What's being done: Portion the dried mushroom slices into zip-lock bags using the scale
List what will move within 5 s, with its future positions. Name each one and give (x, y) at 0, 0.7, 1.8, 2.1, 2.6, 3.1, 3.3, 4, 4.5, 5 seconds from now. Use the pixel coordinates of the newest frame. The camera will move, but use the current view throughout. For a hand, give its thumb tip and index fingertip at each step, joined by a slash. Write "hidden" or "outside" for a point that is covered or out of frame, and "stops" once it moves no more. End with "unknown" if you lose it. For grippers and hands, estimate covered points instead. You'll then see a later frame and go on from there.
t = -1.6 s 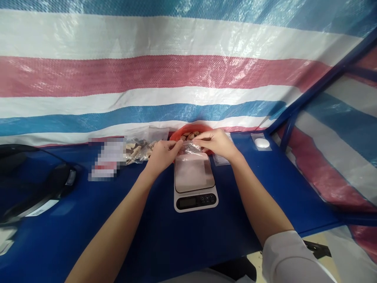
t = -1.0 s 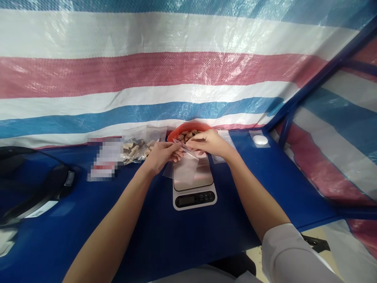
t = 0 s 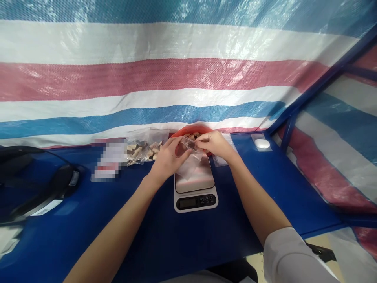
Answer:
clear zip-lock bag: (187, 161) (189, 155) (187, 158) (186, 157) (188, 158) (184, 158) (178, 155) (172, 152) stops
left hand: (191, 150)/(186, 138) (198, 157)/(184, 135) (196, 157)/(187, 136) (195, 156)/(186, 137) (197, 159)/(190, 139) (194, 155)/(188, 139) (189, 149)/(181, 134) (182, 145)/(176, 132) (183, 146)/(177, 134) (183, 147)/(178, 134)
right hand: (197, 145)/(194, 148) (196, 143)/(192, 143) (185, 149)/(187, 154) (192, 142)/(192, 145) (196, 150)/(192, 153) (198, 145)/(194, 145) (204, 139)/(200, 139) (194, 140)/(191, 136) (193, 140)/(191, 139) (188, 142)/(188, 138)

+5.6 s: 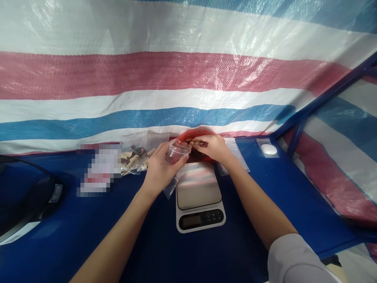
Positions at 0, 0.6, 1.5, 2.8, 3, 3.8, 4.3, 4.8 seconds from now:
clear zip-lock bag: (175, 164) (181, 172) (180, 165) (180, 165) (179, 164) (180, 171) (180, 166) (178, 165)
handful of dried mushroom slices: (197, 145) (191, 153) hidden hidden hidden hidden hidden hidden
handful of dried mushroom slices: hidden hidden hidden hidden (205, 142) (184, 156) hidden hidden
left hand: (187, 155)/(181, 141) (198, 166)/(194, 146) (192, 158)/(185, 141) (191, 159)/(186, 145) (191, 159)/(186, 146) (198, 166)/(195, 150) (193, 161)/(188, 143) (190, 160)/(183, 141)
right hand: (195, 145)/(190, 142) (193, 157)/(187, 151) (205, 144)/(199, 141) (204, 144)/(198, 141) (204, 141)/(198, 139) (189, 155)/(182, 155) (197, 148)/(190, 146) unknown

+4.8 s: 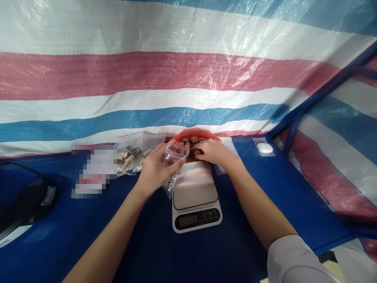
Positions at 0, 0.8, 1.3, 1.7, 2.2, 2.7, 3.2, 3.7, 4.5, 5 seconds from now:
clear zip-lock bag: (173, 165) (174, 166) (174, 167) (178, 168) (176, 171) (176, 171) (178, 170) (183, 177) (196, 178) (196, 173)
handful of dried mushroom slices: hidden (197, 151) (198, 150) (191, 154) (178, 157) hidden hidden hidden hidden hidden
left hand: (185, 159)/(178, 141) (187, 160)/(181, 143) (187, 161)/(181, 143) (192, 164)/(186, 144) (190, 165)/(188, 153) (191, 164)/(187, 145) (179, 156)/(182, 149) (186, 160)/(185, 161) (179, 180)/(180, 168) (164, 192)/(167, 178)

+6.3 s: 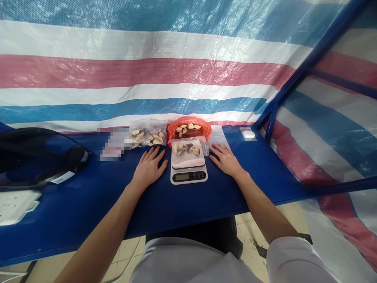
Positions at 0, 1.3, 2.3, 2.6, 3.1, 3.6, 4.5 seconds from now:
clear zip-lock bag: (189, 148) (190, 151) (185, 147) (185, 150) (186, 150) (187, 154) (186, 156)
left hand: (166, 160)/(165, 151) (178, 152)/(179, 146) (185, 131)/(183, 134) (181, 132)/(178, 136) (180, 132)/(180, 135) (179, 138)/(179, 141) (179, 139)/(179, 141)
right hand: (210, 156)/(208, 148) (203, 148)/(203, 144) (199, 133)/(198, 129) (194, 132)/(193, 131) (195, 133)/(194, 135) (197, 136)/(196, 138) (194, 137)/(194, 142)

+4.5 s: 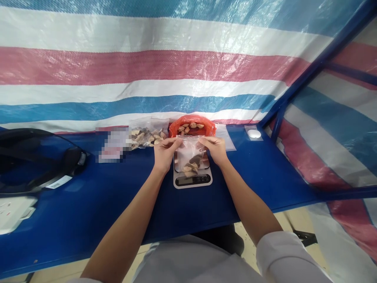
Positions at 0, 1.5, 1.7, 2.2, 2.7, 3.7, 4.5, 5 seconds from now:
left hand: (182, 140)/(182, 142) (186, 143)/(185, 145) (185, 143)/(184, 146) (189, 144)/(186, 146) (190, 145)/(187, 146) (188, 143)/(186, 147) (183, 141)/(184, 145) (181, 140)/(181, 143)

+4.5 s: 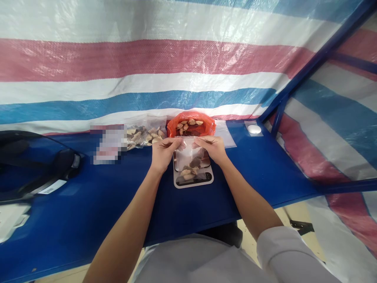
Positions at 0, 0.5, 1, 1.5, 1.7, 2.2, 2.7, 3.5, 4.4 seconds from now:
clear zip-lock bag: (189, 160) (188, 157) (184, 158) (188, 158) (186, 154) (170, 142) (150, 125) (147, 129) (150, 128)
left hand: (183, 139)/(183, 143) (180, 138)/(180, 142) (181, 139)/(180, 143) (185, 140)/(184, 143) (181, 137)/(180, 141) (150, 128)/(155, 130) (135, 133)/(138, 128) (138, 135)/(142, 129) (142, 135)/(145, 127)
right hand: (195, 139)/(194, 144) (196, 137)/(195, 140) (193, 140)/(193, 141) (194, 139)/(195, 140) (193, 140)/(193, 139) (174, 137)/(175, 134) (154, 120)/(154, 119) (142, 136)/(140, 128) (162, 136)/(159, 131)

